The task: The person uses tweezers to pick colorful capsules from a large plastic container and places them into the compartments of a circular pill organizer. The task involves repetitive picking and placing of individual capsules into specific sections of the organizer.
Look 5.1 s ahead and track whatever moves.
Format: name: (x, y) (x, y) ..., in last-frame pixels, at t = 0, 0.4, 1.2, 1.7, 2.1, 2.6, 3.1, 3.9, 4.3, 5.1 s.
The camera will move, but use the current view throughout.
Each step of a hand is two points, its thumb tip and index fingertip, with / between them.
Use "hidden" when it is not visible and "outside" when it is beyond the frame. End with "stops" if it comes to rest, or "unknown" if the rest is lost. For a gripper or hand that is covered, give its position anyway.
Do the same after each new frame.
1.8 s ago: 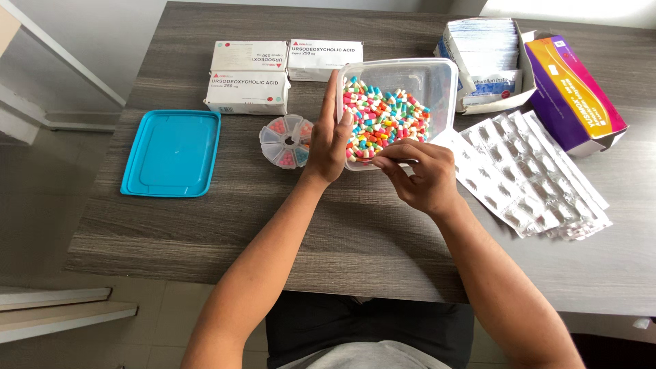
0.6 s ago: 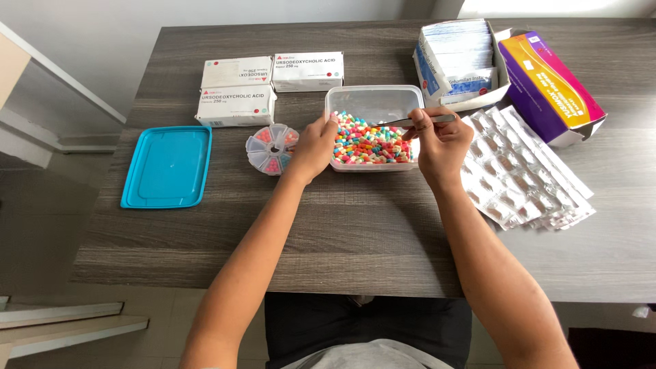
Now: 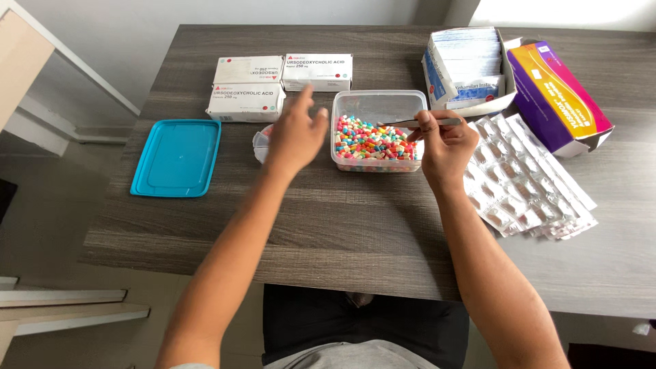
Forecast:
clear plastic container of colorful capsules: (379, 130) (379, 130) (379, 130) (379, 130) (379, 130) (379, 130) (379, 130) (382, 129) (375, 117) (384, 123)
round pill organizer: (266, 144) (266, 144) (266, 142) (260, 133) (262, 133) (271, 134) (280, 144) stops
metal tweezers: (420, 123) (417, 125) (388, 131) (315, 124) (323, 125) (330, 125) (422, 118) (484, 121) (480, 102) (447, 115)
left hand: (322, 114)/(306, 88) (310, 148)/(279, 104) (292, 140)/(259, 102) (288, 132)/(254, 96) (287, 129)/(252, 95) (291, 132)/(255, 98) (290, 141)/(262, 109) (345, 138)/(328, 139) (333, 93)/(340, 84) (362, 80)/(344, 45)
right hand: (421, 112)/(417, 119) (422, 114)/(417, 119) (386, 121)/(384, 128) (308, 114)/(313, 121) (316, 114)/(321, 122) (325, 117)/(328, 123) (424, 106)/(422, 113) (494, 108)/(467, 116) (478, 97)/(462, 110) (432, 110)/(433, 117)

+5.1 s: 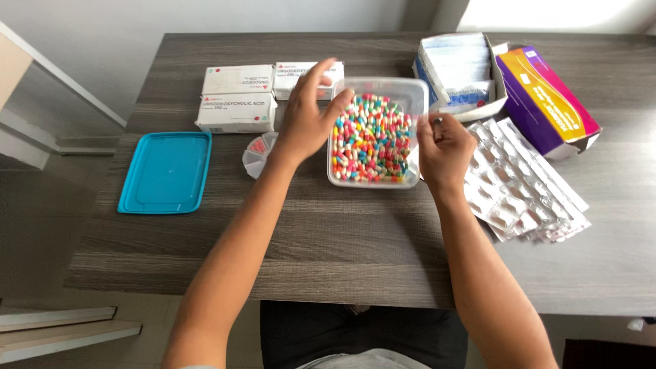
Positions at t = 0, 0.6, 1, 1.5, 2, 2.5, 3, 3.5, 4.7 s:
clear plastic container of colorful capsules: (376, 132) (370, 122) (364, 116) stops
metal tweezers: (438, 123) (494, 130) (421, 136) (411, 143) (424, 128) (369, 156) (403, 136) (373, 149) (396, 150)
left hand: (353, 91)/(333, 55) (335, 128)/(329, 101) (329, 127)/(322, 99) (330, 128)/(322, 99) (329, 129)/(322, 101) (325, 133)/(316, 102) (326, 132)/(319, 99) (321, 128)/(317, 97) (317, 128)/(313, 95)
right hand: (423, 118)/(424, 124) (533, 115)/(492, 109) (403, 143)/(411, 130) (395, 148)/(394, 140) (407, 129)/(411, 122) (348, 157)/(351, 146) (382, 136)/(390, 127) (356, 152)/(359, 142) (373, 144)/(379, 140)

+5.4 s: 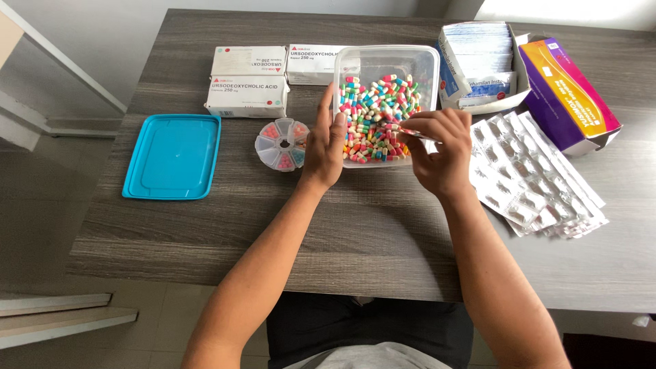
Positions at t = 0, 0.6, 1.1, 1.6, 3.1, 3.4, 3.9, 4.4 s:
clear plastic container of colorful capsules: (385, 106) (380, 103) (382, 106) (390, 111) (395, 112) (398, 113) (401, 122) (388, 135)
metal tweezers: (416, 134) (398, 148) (429, 141) (425, 138) (412, 148) (390, 162) (473, 128) (467, 113)
left hand: (337, 118)/(332, 89) (335, 115)/(329, 83) (338, 115)/(331, 85) (346, 118)/(339, 87) (349, 122)/(340, 90) (348, 124)/(344, 93) (355, 124)/(350, 95) (366, 93)/(371, 106)
right hand: (396, 133)/(401, 129) (383, 148)/(383, 143) (418, 144)/(423, 139) (405, 141)/(408, 134) (388, 149)/(394, 139) (372, 169)/(373, 155) (473, 117)/(463, 120) (448, 116)/(448, 116)

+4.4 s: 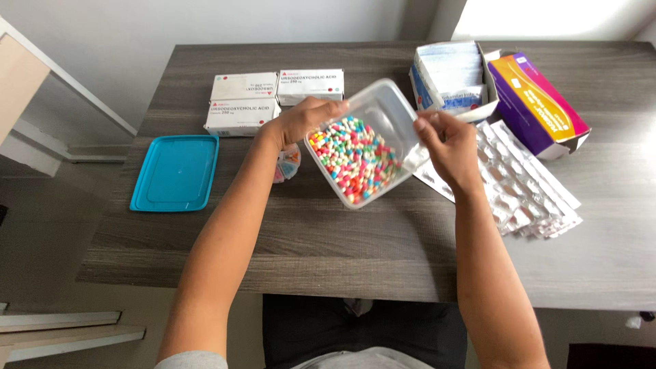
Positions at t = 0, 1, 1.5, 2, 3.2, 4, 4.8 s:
clear plastic container of colorful capsules: (364, 142) (360, 117) (361, 115) (365, 117) (358, 114) stops
metal tweezers: (433, 120) (474, 124) (365, 153) (397, 129) (346, 159) (345, 160) (376, 156)
left hand: (341, 105)/(350, 118) (322, 129)/(312, 95) (323, 129)/(314, 95) (325, 129)/(317, 96) (316, 127)/(312, 95) stops
right hand: (414, 123)/(417, 123) (485, 123)/(467, 99) (348, 155)/(351, 138) (386, 126)/(386, 116) (342, 167)/(336, 157) (344, 167)/(340, 159) (370, 156)/(366, 154)

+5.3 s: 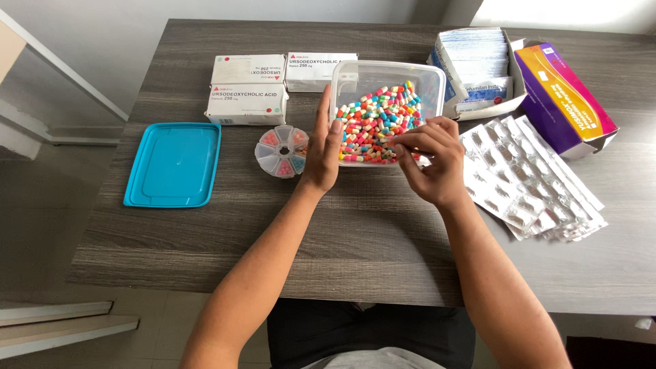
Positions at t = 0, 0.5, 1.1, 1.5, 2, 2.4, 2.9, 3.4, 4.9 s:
clear plastic container of colorful capsules: (386, 113) (389, 114) (379, 124) stops
round pill organizer: (283, 151) (283, 151) (283, 151) (283, 151) (283, 151) (283, 151) (280, 150) (389, 131) (390, 111)
metal tweezers: (408, 149) (409, 140) (423, 128) (430, 126) (437, 130) (435, 131) (424, 148) (425, 131) (424, 139)
left hand: (336, 125)/(328, 86) (336, 125)/(330, 86) (336, 122)/(326, 109) (339, 120)/(338, 126) (338, 122)/(326, 124) (309, 136)/(282, 93) (304, 176)/(263, 107) (417, 159)/(371, 79) (392, 170)/(343, 92)
right hand: (396, 144)/(394, 143) (395, 136)/(396, 130) (431, 117)/(419, 121) (432, 116)/(420, 120) (445, 116)/(439, 124) (422, 129)/(430, 120) (453, 121)/(459, 116) (409, 138)/(433, 94) (402, 132)/(434, 105)

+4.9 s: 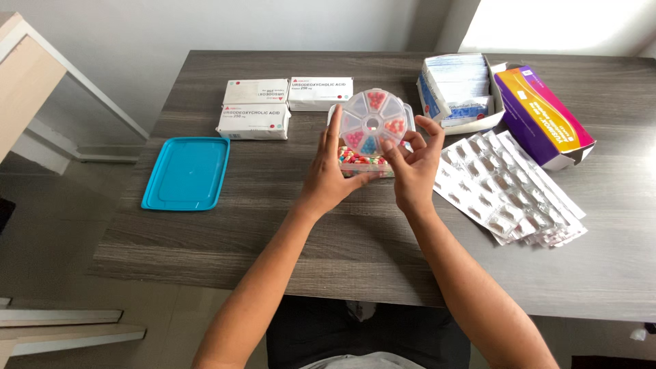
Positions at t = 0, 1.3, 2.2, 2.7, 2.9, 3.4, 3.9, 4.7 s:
clear plastic container of colorful capsules: (369, 144) (369, 144) (369, 144) (369, 138) (372, 138) (374, 137) (376, 131) (379, 129)
round pill organizer: (373, 123) (291, 150) stops
metal tweezers: (408, 150) (403, 154) (404, 149) (405, 140) (401, 142) (411, 140) (396, 146) (389, 153)
left hand: (379, 177)/(336, 108) (286, 141)/(285, 139) (290, 131)/(279, 123) (337, 135)/(326, 129) (336, 139)/(329, 131) (337, 140)/(331, 130) (338, 138)/(332, 124) (344, 138)/(335, 122)
right hand: (388, 143)/(416, 121) (401, 152)/(410, 151) (401, 146)/(413, 149) (396, 144)/(403, 139) (392, 145)/(394, 139) (414, 130)/(422, 135) (387, 147)/(402, 140) (368, 151)/(371, 150)

